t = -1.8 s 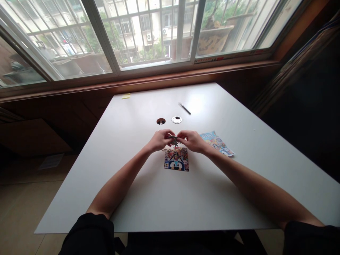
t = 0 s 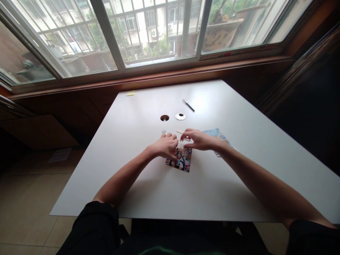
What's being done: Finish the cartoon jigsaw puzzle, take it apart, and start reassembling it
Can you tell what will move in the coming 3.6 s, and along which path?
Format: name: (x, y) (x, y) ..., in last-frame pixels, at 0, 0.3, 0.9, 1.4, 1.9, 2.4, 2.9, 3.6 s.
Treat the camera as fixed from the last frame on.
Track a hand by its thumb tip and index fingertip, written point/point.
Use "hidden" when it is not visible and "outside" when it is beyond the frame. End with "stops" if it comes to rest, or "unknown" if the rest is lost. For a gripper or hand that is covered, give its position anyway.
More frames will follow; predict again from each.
cartoon jigsaw puzzle pieces: (180, 157) (179, 160) (180, 157) (179, 150) (179, 146) (178, 144) (179, 144) (178, 149)
left hand: (178, 160)/(176, 148) (177, 159)/(178, 150) (177, 155)/(177, 155) (177, 149)/(179, 146) (179, 147)/(178, 145) (178, 142)/(180, 138) (180, 140)/(181, 138) (173, 145)/(177, 144)
right hand: (185, 146)/(182, 142) (184, 154)/(182, 151) (186, 151)/(182, 152) (186, 146)/(181, 147) (186, 142)/(180, 140) (181, 143)/(183, 143) (179, 139)/(183, 143) (185, 144)/(182, 144)

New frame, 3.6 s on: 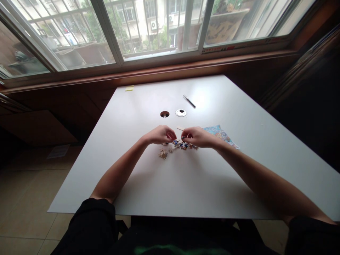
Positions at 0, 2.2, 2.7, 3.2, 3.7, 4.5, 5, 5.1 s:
cartoon jigsaw puzzle pieces: (178, 145) (179, 145) (179, 145) (179, 145) (179, 145) (172, 150) stops

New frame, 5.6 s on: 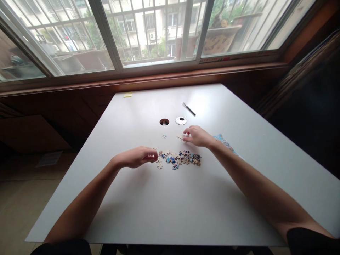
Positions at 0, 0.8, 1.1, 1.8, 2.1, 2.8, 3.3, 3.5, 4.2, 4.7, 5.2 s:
cartoon jigsaw puzzle pieces: (176, 159) (175, 159) (177, 160) (175, 161) (177, 162) (176, 157) (175, 158) (173, 159) (175, 159) (165, 156) (170, 159)
left hand: (155, 159)/(156, 163) (157, 159)/(160, 160) (167, 155)/(169, 153) (161, 149)/(162, 151) (156, 168)/(154, 167) (175, 168)/(177, 167) (166, 153)/(168, 153) (162, 150)/(162, 151) (176, 152)/(177, 152) (189, 154)/(192, 157) (185, 145)/(185, 146)
right hand: (184, 139)/(184, 136) (178, 146)/(175, 147) (175, 149)/(175, 148) (171, 151)/(172, 151) (180, 153)/(177, 151) (187, 152)/(185, 154) (191, 149)/(187, 150) (191, 150)/(187, 151) (198, 149)/(192, 148) (203, 151)/(195, 149) (190, 151)/(188, 149)

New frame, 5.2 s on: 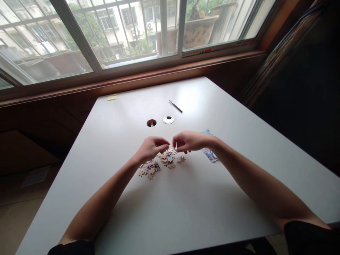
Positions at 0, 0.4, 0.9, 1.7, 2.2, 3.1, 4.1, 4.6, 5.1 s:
cartoon jigsaw puzzle pieces: (161, 161) (160, 163) (157, 164) (157, 165) (157, 164) (155, 161) (167, 160) (166, 156) (137, 155)
left hand: (171, 147)/(171, 148) (161, 150)/(161, 150) (158, 161)/(157, 159) (162, 154)/(169, 152) (165, 148)/(165, 148) (154, 143)/(155, 143) (176, 173)/(165, 141) (188, 165)/(182, 144) (153, 159)/(155, 147)
right hand: (177, 153)/(175, 150) (175, 160)/(172, 157) (174, 156)/(173, 159) (172, 156)/(167, 152) (166, 151)/(167, 152) (184, 148)/(182, 148) (177, 146)/(172, 146) (207, 146)/(216, 137) (200, 145)/(201, 139)

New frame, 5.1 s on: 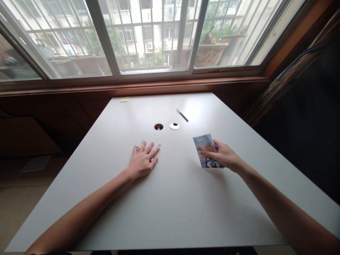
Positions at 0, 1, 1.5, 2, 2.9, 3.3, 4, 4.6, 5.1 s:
cartoon jigsaw puzzle pieces: (144, 152) (133, 157) (130, 151) (125, 147) (122, 147) stops
blue cartoon picture packet: (208, 152) (126, 154) (117, 149) (105, 150) (107, 150) (107, 150) (107, 152) (131, 133) (186, 141)
left hand: (157, 158)/(160, 149) (131, 157)/(124, 141) (141, 161)/(138, 142) (129, 149)/(134, 142) (161, 182)/(161, 160) (170, 184)/(166, 159) (120, 151)/(115, 146) (136, 144)/(138, 143) (191, 154)/(192, 149)
right hand: (203, 152)/(204, 147) (144, 162)/(144, 156) (142, 152)/(135, 145) (192, 169)/(185, 161) (190, 172)/(184, 156) (177, 183)/(174, 160) (191, 162)/(188, 162) (191, 160)/(191, 161) (194, 153)/(189, 149)

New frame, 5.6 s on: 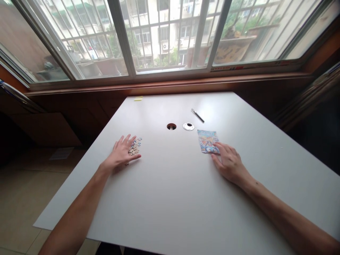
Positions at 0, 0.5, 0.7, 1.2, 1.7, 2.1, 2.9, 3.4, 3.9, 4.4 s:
cartoon jigsaw puzzle pieces: (132, 149) (138, 148) (139, 149) (161, 160) (161, 160) (155, 160) (152, 150) (155, 160) (154, 158) (155, 152)
left hand: (139, 155)/(135, 137) (143, 152)/(145, 144) (144, 152)/(145, 147) (170, 169)/(171, 156) (167, 160)/(168, 155) (157, 151)/(160, 151) (175, 166)/(174, 169) (160, 146)/(160, 148) (149, 141)/(151, 140) (173, 156)/(175, 155)
right hand: (214, 155)/(214, 145) (211, 157)/(210, 147) (209, 160)/(205, 151) (175, 162)/(171, 154) (175, 157)/(176, 159) (188, 158)/(189, 161) (189, 157)/(189, 158) (185, 162)/(182, 164) (185, 160)/(184, 163) (178, 157)/(177, 155)

